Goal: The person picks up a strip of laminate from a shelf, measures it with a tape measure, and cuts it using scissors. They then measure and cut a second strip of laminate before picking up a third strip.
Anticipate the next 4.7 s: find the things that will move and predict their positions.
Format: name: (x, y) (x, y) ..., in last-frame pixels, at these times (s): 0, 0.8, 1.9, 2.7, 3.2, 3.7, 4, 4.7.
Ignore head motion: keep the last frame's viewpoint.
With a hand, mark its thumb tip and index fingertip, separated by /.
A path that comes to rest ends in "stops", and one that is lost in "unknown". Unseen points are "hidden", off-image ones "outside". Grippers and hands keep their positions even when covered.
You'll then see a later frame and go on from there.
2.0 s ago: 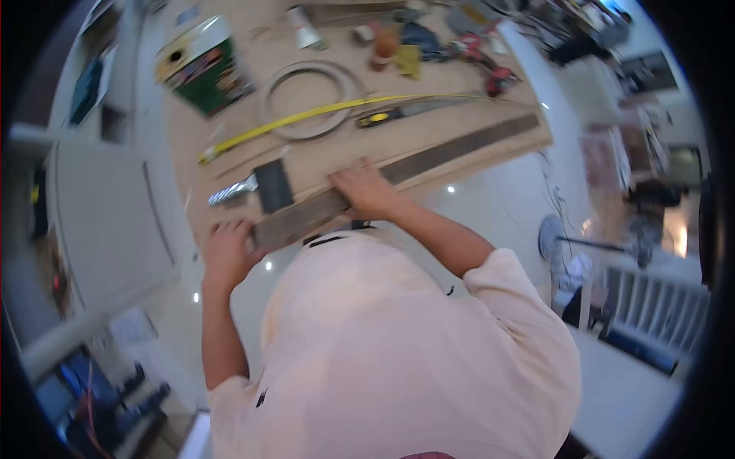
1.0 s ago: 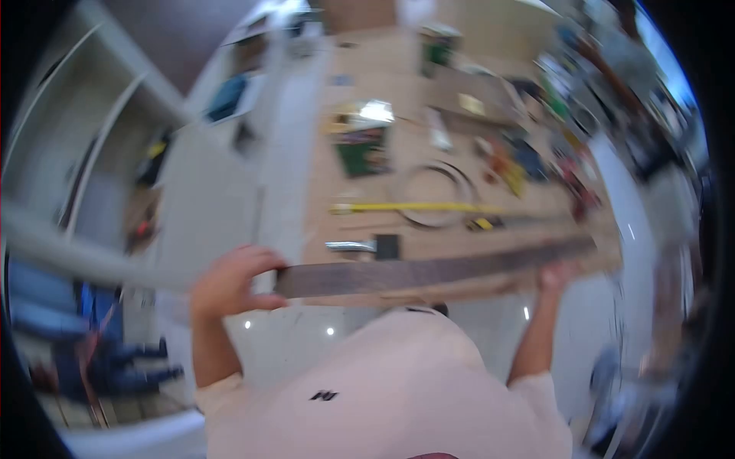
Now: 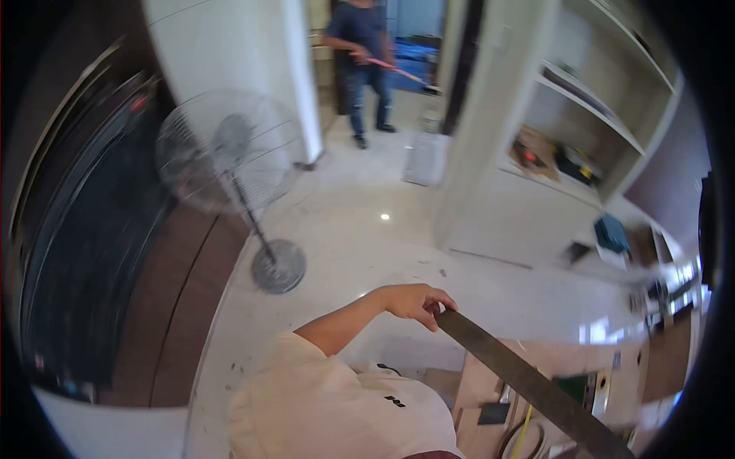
long wide brown laminate strip: (546, 396) (47, 254) hidden hidden hidden hidden hidden hidden

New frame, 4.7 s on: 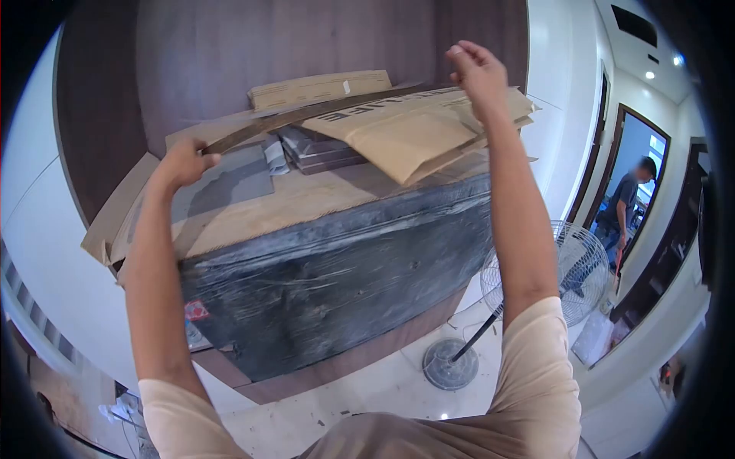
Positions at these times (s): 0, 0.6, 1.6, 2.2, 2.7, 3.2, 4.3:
long wide brown laminate strip: (316, 111) (282, 187) hidden hidden hidden hidden hidden
left hand: (213, 160)/(201, 148) (287, 366)/(270, 372) unknown
right hand: (454, 49)/(458, 46) (435, 413)/(432, 414) outside outside unknown

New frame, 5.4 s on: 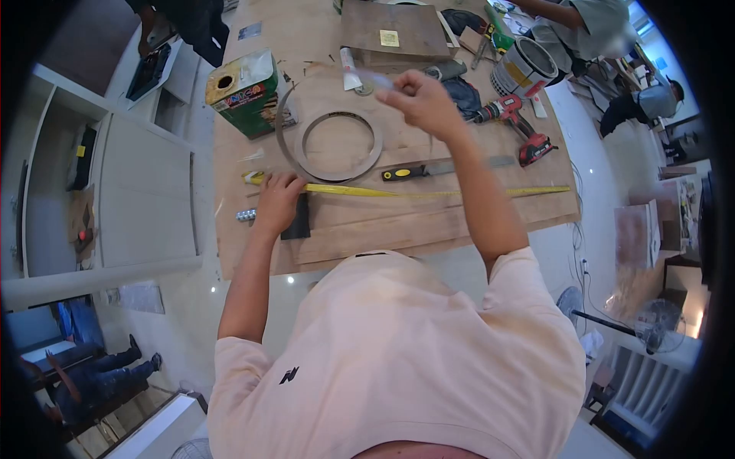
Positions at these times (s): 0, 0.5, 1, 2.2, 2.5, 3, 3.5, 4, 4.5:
coiled brown edge banding strip: (327, 126) (395, 150) (428, 195) (383, 115) (332, 131) (347, 121) (351, 116) (344, 146) (344, 146)
yellow tape measure: (379, 194) (381, 194) (396, 179) stops
left hand: (296, 191)/(303, 182) (308, 204)/(312, 187) (425, 230)/(453, 205) (392, 119)/(397, 110) (352, 220)/(353, 209) (287, 355)/(283, 353) (238, 346)/(235, 342) (159, 273)/(160, 271) (130, 265)/(130, 258)
right hand: (382, 99)/(398, 94) (594, 159)/(595, 130) (637, 347)/(666, 313) (563, 213)/(567, 206) (523, 198)/(524, 192) (421, 282)/(429, 279) (421, 323)/(433, 324) (219, 242)/(223, 240) (115, 240)/(120, 239)

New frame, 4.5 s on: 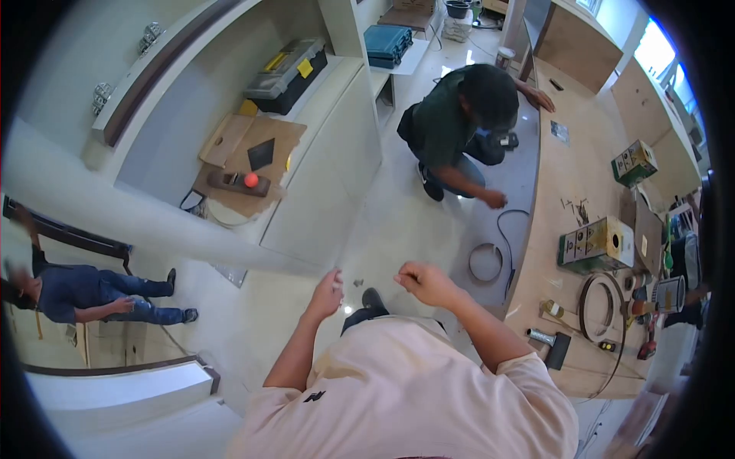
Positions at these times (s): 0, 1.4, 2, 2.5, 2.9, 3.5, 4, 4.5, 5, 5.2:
blue-handled scissors: hidden (269, 66) (299, 67) (330, 69) (363, 171) (416, 330) outside outside (588, 440) (601, 416)
left hand: (339, 287)/(341, 276) (257, 73)/(248, 67) (245, 73)/(237, 66) (269, 81)/(262, 73) (324, 130)/(334, 129) (397, 322)/(397, 321) outside (543, 441)/(543, 441) (600, 392)/(601, 393) (606, 395)/(606, 397)
right hand: (399, 278)/(402, 279) (291, 22)/(283, 34) (271, 77)/(266, 77) (351, 62)/(350, 61) (382, 181)/(383, 177) (447, 344)/(438, 348) outside outside (585, 452)/(587, 450) (601, 430)/(604, 427)

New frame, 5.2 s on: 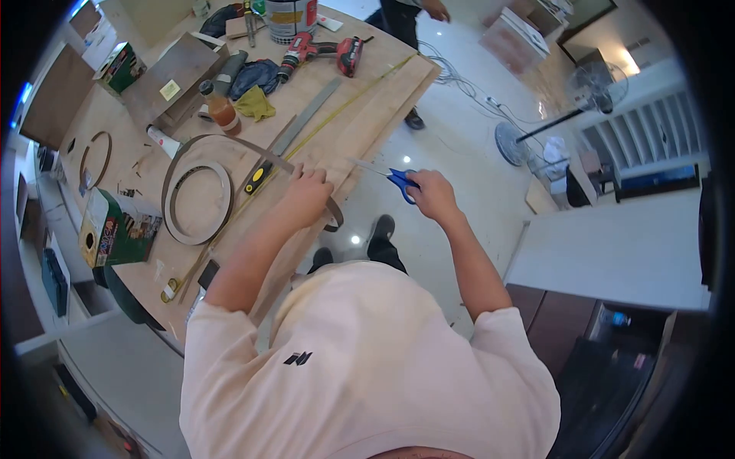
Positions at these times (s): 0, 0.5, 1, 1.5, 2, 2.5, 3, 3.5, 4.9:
coiled brown edge banding strip: (212, 172) (212, 189) (222, 186) (193, 169) (211, 199) (203, 182) (201, 197) (222, 188) (219, 188)
blue-handled scissors: (390, 178) (342, 150) stops
left hand: (315, 200)/(324, 195) (294, 184)/(296, 168) (237, 150)/(238, 126) (249, 147)/(241, 145) (304, 159)/(297, 159) (301, 131)/(297, 124) (322, 126)/(323, 119) (312, 159)/(308, 161) (387, 70)/(382, 72)
right hand: (410, 190)/(409, 181) (367, 141)/(356, 130) (403, 136)/(389, 125) (445, 79)/(443, 64) (415, 68)/(412, 62) (426, 50)/(432, 45) (479, 59)/(477, 61) (433, 58)/(435, 60) (405, 46)/(405, 51)

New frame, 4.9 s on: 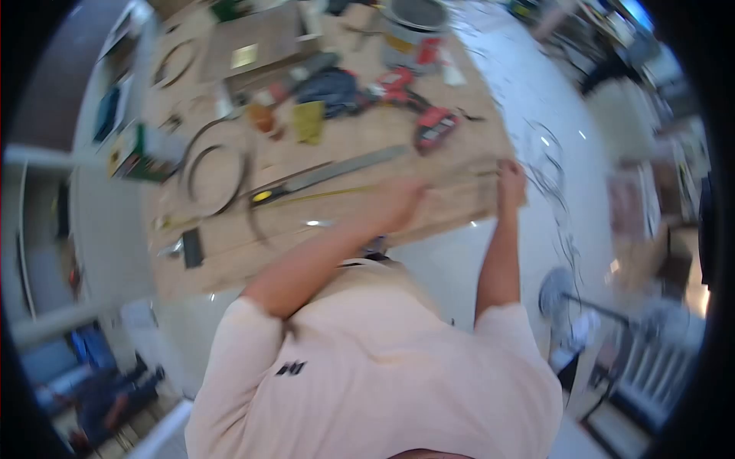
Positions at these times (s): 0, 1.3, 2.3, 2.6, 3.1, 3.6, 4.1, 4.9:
coiled brown edge banding strip: (235, 178) (632, 147) (563, 232) (558, 221) (554, 217) (529, 213) (533, 207) (412, 191)
yellow tape measure: (339, 192) (454, 203) (447, 212) (435, 214) (414, 207) (477, 179) (496, 170) (401, 171)
left hand: (427, 196)/(424, 193) (622, 134)/(603, 102) (530, 231)/(539, 218) (521, 219)/(532, 207) (529, 232)/(538, 215) (506, 227)/(513, 219) (507, 213)/(511, 208) (375, 201)/(371, 197)
right hand: (503, 158)/(502, 161) (644, 252)/(644, 243) (621, 245)/(619, 238) (622, 235)/(620, 218) (621, 221)/(615, 208) (623, 212)/(619, 204) (612, 207)/(607, 195) (603, 192)/(598, 188)

